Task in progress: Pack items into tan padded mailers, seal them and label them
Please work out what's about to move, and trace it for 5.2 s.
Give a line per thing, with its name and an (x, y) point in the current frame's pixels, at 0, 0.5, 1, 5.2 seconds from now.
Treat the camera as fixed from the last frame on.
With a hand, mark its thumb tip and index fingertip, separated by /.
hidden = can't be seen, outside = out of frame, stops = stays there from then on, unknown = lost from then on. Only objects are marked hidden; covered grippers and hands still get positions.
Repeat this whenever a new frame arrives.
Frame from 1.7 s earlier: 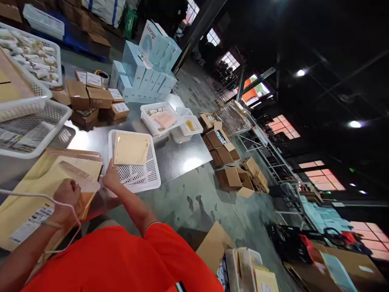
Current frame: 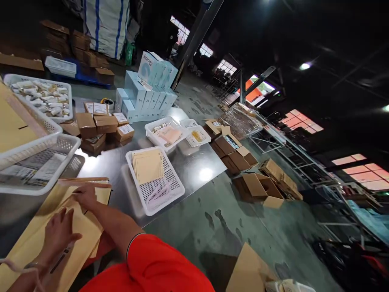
tan padded mailer: (64, 239) (73, 233) (70, 232) hidden
pale adhesive liner strip: (78, 199) (125, 177) hidden hidden
left hand: (78, 232)/(77, 211) (77, 232)/(79, 210) (85, 223)/(82, 209) (69, 236)/(68, 216)
right hand: (68, 192)/(76, 195) (126, 158)/(127, 160) unknown

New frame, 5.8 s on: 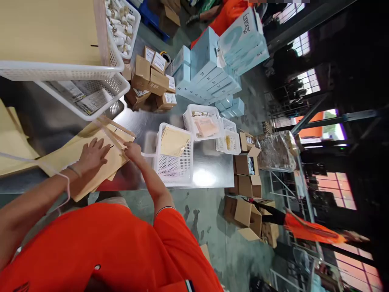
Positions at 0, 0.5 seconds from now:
bunch of pale adhesive liner strips: (148, 155) (137, 161)
right hand: (125, 149)/(123, 147) (112, 159)/(110, 155)

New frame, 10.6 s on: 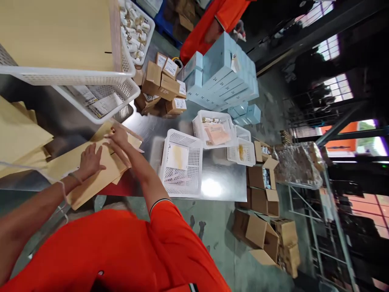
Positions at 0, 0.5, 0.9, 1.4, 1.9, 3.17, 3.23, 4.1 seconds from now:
tan padded mailer: (94, 174) (98, 173) (91, 172) (92, 168) (91, 166) (89, 165) (89, 165) (96, 167)
bunch of pale adhesive liner strips: (139, 151) (138, 139) (134, 150) (142, 147) (151, 158) (156, 157) stops
left hand: (103, 164)/(100, 146) (104, 165)/(102, 148) (104, 165)/(101, 147) (105, 165)/(107, 148) (106, 166)/(108, 149) unknown
right hand: (109, 135)/(110, 133) (138, 118)/(136, 122) (105, 136)/(103, 135) (148, 129)/(150, 132) (125, 149)/(121, 148) (131, 171)/(131, 173) (131, 168)/(131, 170) (182, 170)/(183, 168)

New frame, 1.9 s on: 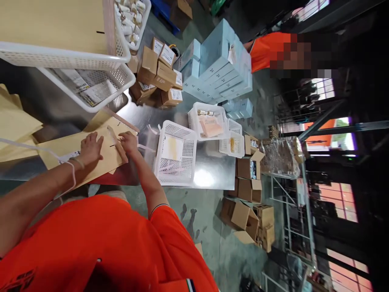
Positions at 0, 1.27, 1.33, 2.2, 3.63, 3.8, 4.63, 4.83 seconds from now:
tan padded mailer: (85, 157) (83, 157) (83, 157) (92, 159) (91, 162) (88, 160) (88, 163) (88, 164)
bunch of pale adhesive liner strips: (146, 148) (151, 147) (151, 147) (151, 147) (160, 132) hidden hidden hidden
right hand: (120, 140)/(116, 138) (126, 162)/(126, 164) (126, 159)/(126, 161) (177, 161)/(178, 159) (145, 135)/(144, 130) unknown

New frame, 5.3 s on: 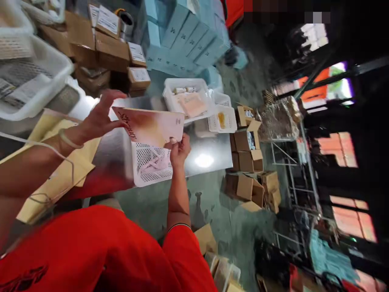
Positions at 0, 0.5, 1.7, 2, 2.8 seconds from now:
white and gold product packet: (152, 127) (108, 116) hidden hidden hidden
tan padded mailer: (67, 144) (75, 147) (96, 156) (99, 153) (94, 158)
left hand: (121, 112)/(119, 105) (59, 138)/(67, 135) (90, 137)/(97, 143) (98, 136)/(106, 142) (82, 158)/(88, 147)
right hand: (173, 137)/(171, 133) (122, 124)/(122, 119) unknown

